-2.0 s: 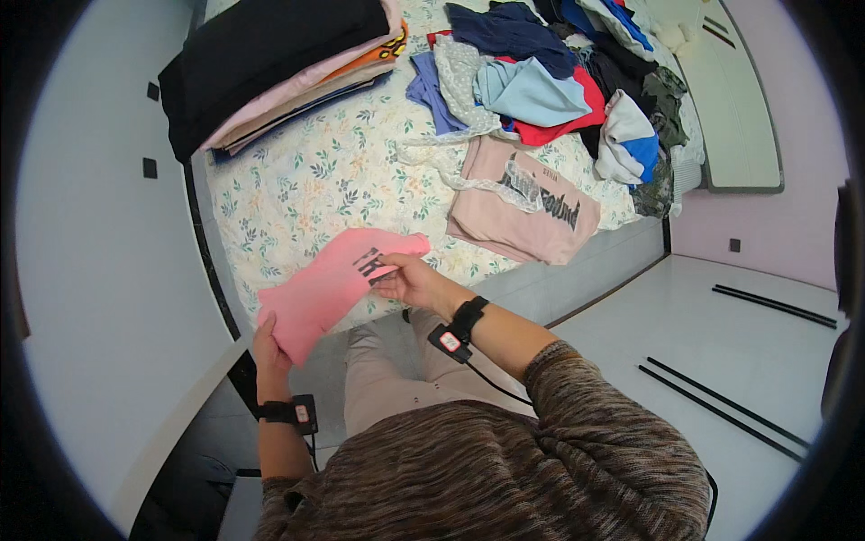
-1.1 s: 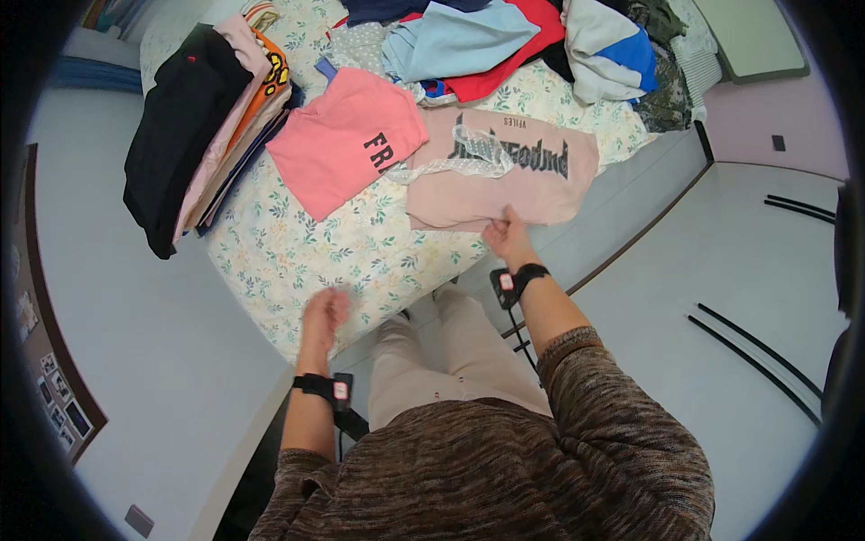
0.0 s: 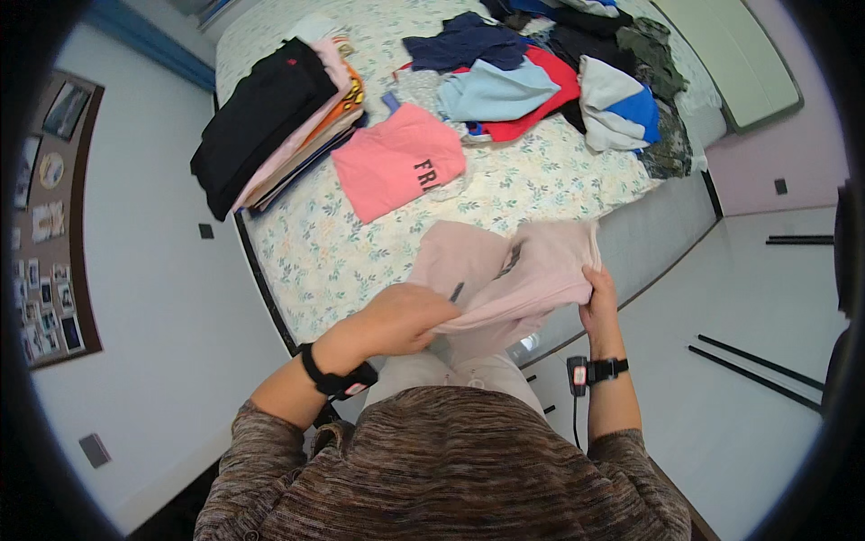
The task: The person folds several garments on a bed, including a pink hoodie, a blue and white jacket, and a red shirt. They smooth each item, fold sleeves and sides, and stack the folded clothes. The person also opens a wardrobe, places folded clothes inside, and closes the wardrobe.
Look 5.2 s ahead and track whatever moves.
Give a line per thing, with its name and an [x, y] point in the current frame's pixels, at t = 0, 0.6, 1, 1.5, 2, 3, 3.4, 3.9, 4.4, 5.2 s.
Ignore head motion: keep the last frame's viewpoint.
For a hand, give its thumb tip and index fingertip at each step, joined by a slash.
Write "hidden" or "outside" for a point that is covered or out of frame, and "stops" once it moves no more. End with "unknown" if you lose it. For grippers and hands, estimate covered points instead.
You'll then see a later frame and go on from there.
pale pink hoodie: [507, 281] [355, 295] [366, 272] [370, 257] [365, 248] [358, 258] [340, 263] [325, 273] [336, 265] [354, 254]
left hand: [435, 329]/[452, 318] [223, 248]/[227, 239] [307, 335]/[308, 338] [365, 271]/[373, 276] [378, 250]/[369, 238] [412, 286]/[392, 264] [214, 328]/[216, 319] [198, 326]/[198, 315] [202, 325]/[203, 312] [212, 295]/[213, 284]
right hand: [587, 267]/[582, 253] [453, 210]/[433, 210] [447, 303]/[452, 299] [406, 247]/[416, 240] [418, 235]/[425, 215] [409, 255]/[408, 260] [368, 271]/[366, 258] [393, 199]/[395, 195] [612, 185]/[609, 179] [613, 189]/[608, 190]

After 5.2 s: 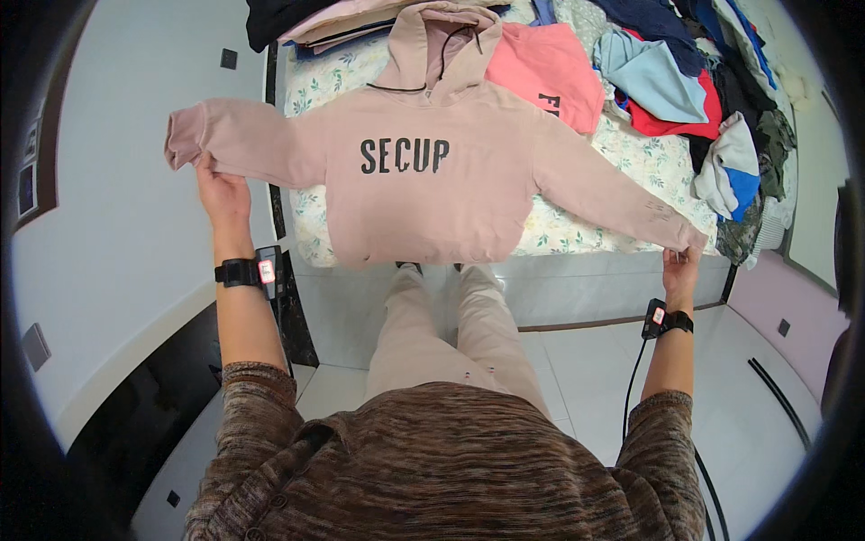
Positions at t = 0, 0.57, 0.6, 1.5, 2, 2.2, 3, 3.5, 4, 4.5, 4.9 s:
left hand: [205, 152]/[211, 135] [326, 176]/[319, 159] [324, 173]/[315, 157] [330, 169]/[308, 143] [327, 154]/[307, 133] stops
right hand: [693, 244]/[687, 239] [544, 196]/[561, 178] [525, 193]/[538, 172] [487, 192]/[494, 169] [490, 190]/[498, 168] [489, 188]/[497, 166] [455, 159]/[457, 148] [451, 150]/[451, 147] [448, 150]/[452, 145] [412, 176]/[421, 169] [415, 173]/[422, 167]

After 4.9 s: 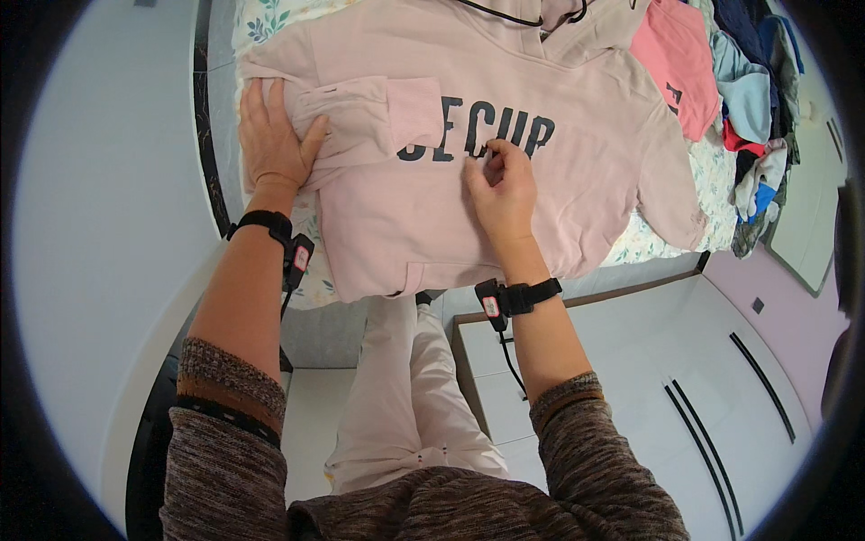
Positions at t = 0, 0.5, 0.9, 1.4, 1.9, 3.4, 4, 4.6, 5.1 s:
left hand: [323, 116]/[280, 77] [324, 116]/[280, 76] [322, 115]/[278, 76] [320, 115]/[277, 75] [317, 114]/[275, 77] [313, 114]/[275, 79] [306, 115]/[268, 81] [290, 118]/[258, 84] [306, 128]/[270, 89]
right hand: [479, 159]/[492, 150] [483, 163]/[488, 152] [472, 182]/[473, 166] [470, 176]/[477, 156] [468, 180]/[480, 160] [468, 199]/[474, 173] [570, 196]/[607, 183] [555, 194]/[592, 178] [563, 196]/[600, 178]

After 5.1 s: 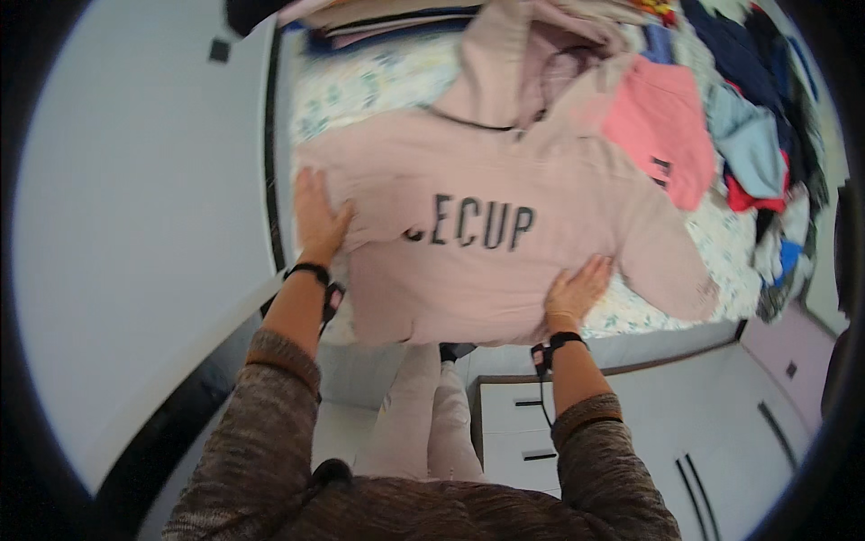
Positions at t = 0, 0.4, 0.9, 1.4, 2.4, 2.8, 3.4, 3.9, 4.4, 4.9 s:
pale pink hoodie: [480, 230] [480, 230] [480, 230] [480, 230] [480, 230] [507, 208] [541, 205] [493, 223] [487, 230] [477, 237]
left hand: [348, 204]/[321, 171] [349, 198]/[326, 168] [346, 199]/[323, 170] [341, 200]/[320, 170] [359, 210]/[336, 184] [501, 149]/[473, 100] [508, 57]/[517, 57] [411, 20]/outside [405, 309]/[404, 293] [355, 302]/[337, 273]
right hand: [565, 270]/[599, 254] [574, 268]/[605, 253] [571, 271]/[603, 255] [568, 274]/[600, 257] [583, 230]/[611, 215] [589, 39]/[575, 48] [648, 102]/[616, 88] [630, 47]/[652, 22] [393, 222]/[405, 215] [276, 351]/[284, 341]

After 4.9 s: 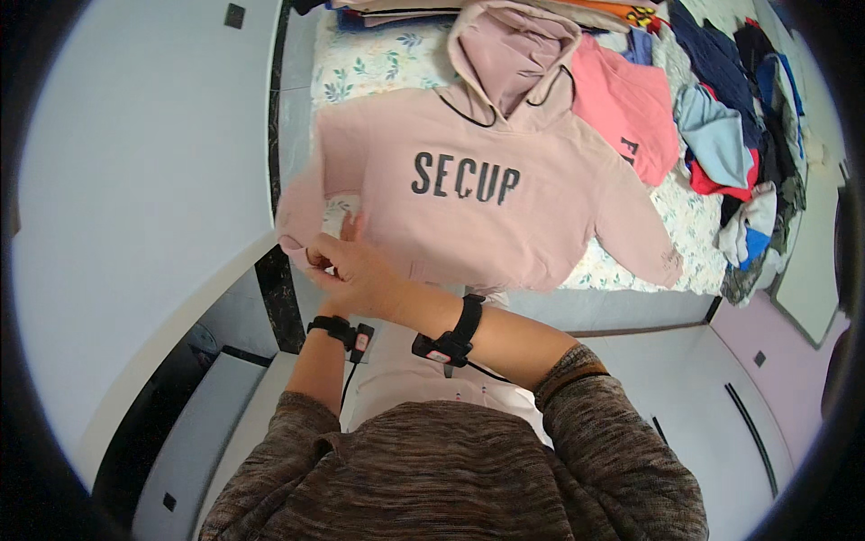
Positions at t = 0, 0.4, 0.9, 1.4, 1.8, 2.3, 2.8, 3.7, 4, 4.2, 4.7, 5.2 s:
pale pink hoodie: [476, 187] [481, 191] [485, 192] [492, 197] [498, 190] [494, 187] [481, 182] [482, 191] [478, 198] [476, 197] [471, 237] [484, 164]
left hand: [364, 244]/[350, 217] [384, 242]/[375, 207] [398, 248]/[388, 211] [393, 246]/[379, 210] [385, 201]/[383, 198] [402, 161]/[402, 167] [374, 184]/[371, 185] [442, 200]/[446, 195] [377, 226]/[366, 219] [381, 252]/[376, 243] [369, 311]/[369, 302] [362, 179]/[356, 174]
right hand: [313, 271]/[320, 262] [579, 210]/[584, 203] [611, 222]/[611, 223] [664, 262]/[659, 253] [541, 229]/[552, 198] [570, 225]/[595, 201] [569, 51]/[585, 51] [540, 231]/[559, 211] [555, 274]/[571, 274] [532, 281]/[540, 276] [552, 319]/[552, 306] [586, 224]/[605, 218]

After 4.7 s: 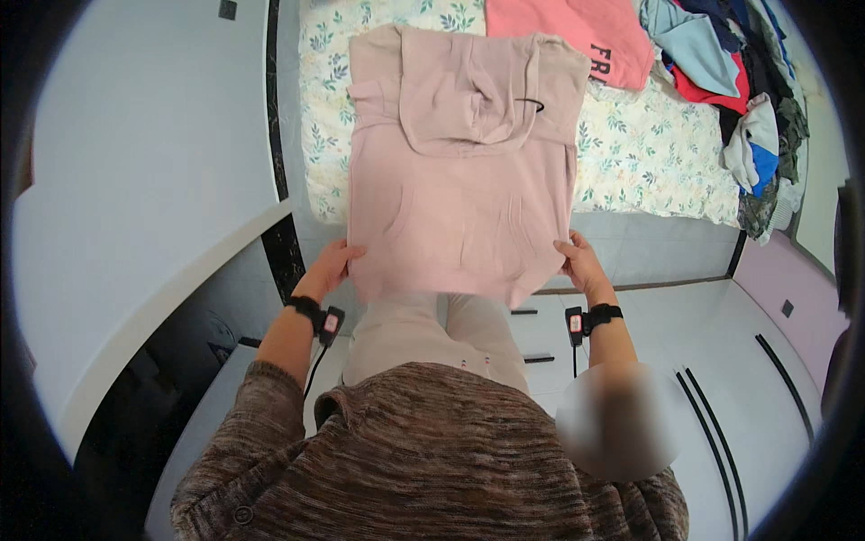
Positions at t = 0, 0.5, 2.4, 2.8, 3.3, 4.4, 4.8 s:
pale pink hoodie: [462, 165] [466, 94] outside stops
left hand: [363, 245]/[365, 241] [347, 112]/[344, 115] [312, 223]/[311, 221] [316, 117]/[320, 124] [347, 188]/[339, 196] [548, 140]/[534, 136] [538, 170]/[521, 170]
right hand: [558, 241]/[557, 230] [576, 134]/[597, 133] [560, 294]/[563, 294] [571, 286]/[570, 283] [605, 306]/[600, 305] [626, 324]/[619, 324] [679, 283]/[675, 287]

